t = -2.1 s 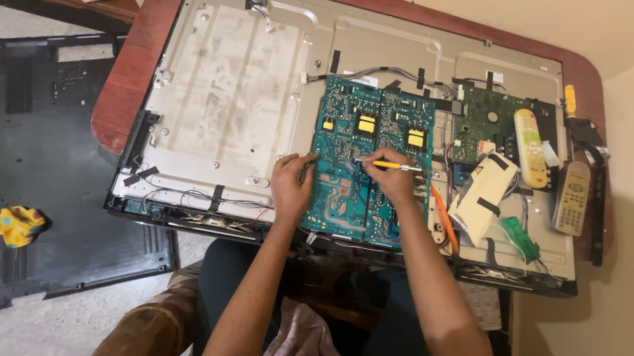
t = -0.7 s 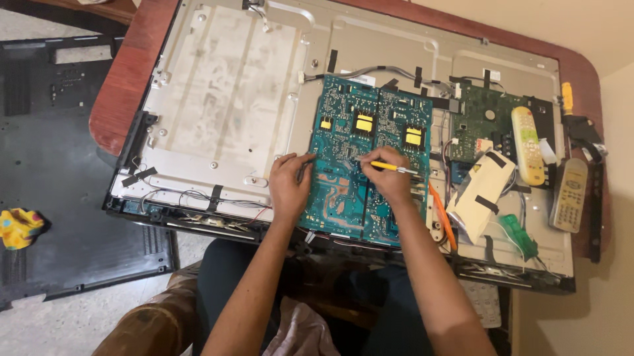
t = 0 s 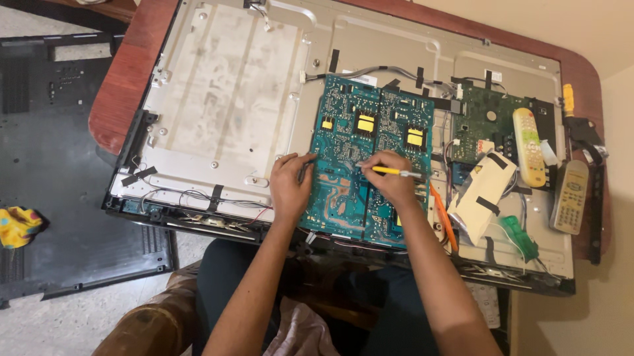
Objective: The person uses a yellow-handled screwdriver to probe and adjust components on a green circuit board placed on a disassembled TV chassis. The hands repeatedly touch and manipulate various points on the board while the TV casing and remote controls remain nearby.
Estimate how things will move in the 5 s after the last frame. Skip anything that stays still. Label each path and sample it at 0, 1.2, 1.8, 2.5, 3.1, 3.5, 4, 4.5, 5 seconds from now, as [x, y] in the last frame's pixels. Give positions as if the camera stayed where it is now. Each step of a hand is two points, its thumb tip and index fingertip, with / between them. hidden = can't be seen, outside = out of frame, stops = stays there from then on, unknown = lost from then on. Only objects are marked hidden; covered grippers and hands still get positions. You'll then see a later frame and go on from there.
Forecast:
yellow-handled screwdriver: [388, 170] [382, 188] [385, 180] [381, 183] [389, 175] [391, 170] [389, 169] [397, 164] [389, 156]
left hand: [310, 166]/[313, 155] [310, 165]/[312, 155] [310, 165]/[312, 155] [310, 166]/[312, 155] [310, 165]/[313, 155] [310, 165]/[312, 155] [308, 164]/[311, 155] [313, 161]/[317, 155] [320, 158]/[322, 150]
right hand: [364, 167]/[367, 170] [361, 174]/[365, 174] [362, 171]/[365, 172] [360, 171]/[362, 174] [364, 168]/[365, 169] [371, 166]/[368, 160] [366, 167]/[368, 167] [370, 163]/[374, 160] [363, 144]/[367, 146]

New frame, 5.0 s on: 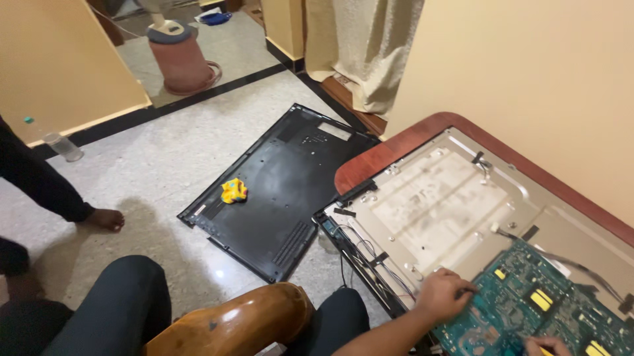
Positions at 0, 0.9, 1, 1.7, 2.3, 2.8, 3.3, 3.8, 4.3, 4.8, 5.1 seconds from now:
yellow-handled screwdriver: [546, 352] outside outside [525, 355] outside outside outside outside outside [536, 353] [537, 354]
left hand: [469, 296]/[475, 291] [458, 288]/[466, 284] stops
right hand: [518, 318]/[522, 323] [509, 335]/[514, 340] [509, 335]/[514, 338] [512, 332]/[515, 335] [513, 334]/[515, 338] [518, 332]/[522, 338] [518, 333]/[520, 335] [513, 335]/[512, 331] [526, 335]/[530, 335] [519, 331]/[523, 335] [521, 331]/[527, 336]

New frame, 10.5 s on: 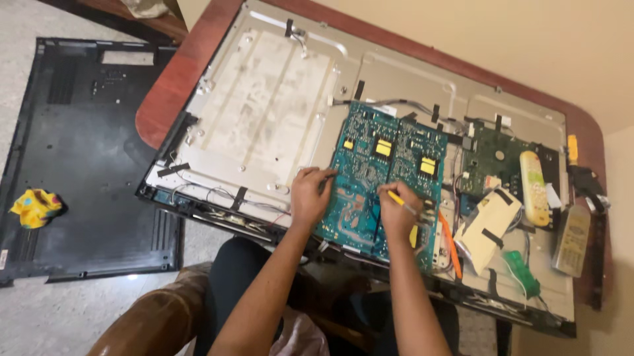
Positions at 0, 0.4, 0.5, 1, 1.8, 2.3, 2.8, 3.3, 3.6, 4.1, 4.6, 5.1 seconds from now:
yellow-handled screwdriver: [398, 200] [397, 198] [401, 187] [397, 193] [407, 177] [384, 182] [384, 178] [380, 180] [386, 179] [387, 181] stops
right hand: [383, 183]/[384, 183] [383, 184]/[384, 183] [382, 182]/[384, 181] [381, 181]/[382, 181] [391, 167]/[390, 160] [366, 179]/[364, 177] [363, 175]/[362, 175] [363, 176]/[361, 174] [363, 177]/[359, 178] [363, 177]/[360, 179] stops

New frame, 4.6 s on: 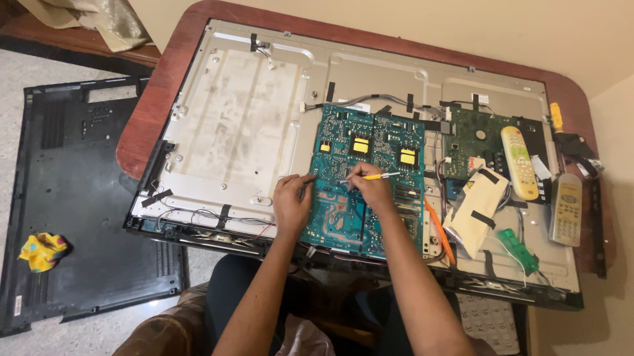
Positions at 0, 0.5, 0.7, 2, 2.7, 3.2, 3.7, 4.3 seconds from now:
right hand: [350, 177]/[348, 179] [352, 179]/[349, 181] [349, 181]/[347, 181] [350, 183]/[351, 183] [360, 176]/[362, 179] [360, 173]/[356, 168] [361, 185]/[362, 185] [361, 182]/[363, 183]

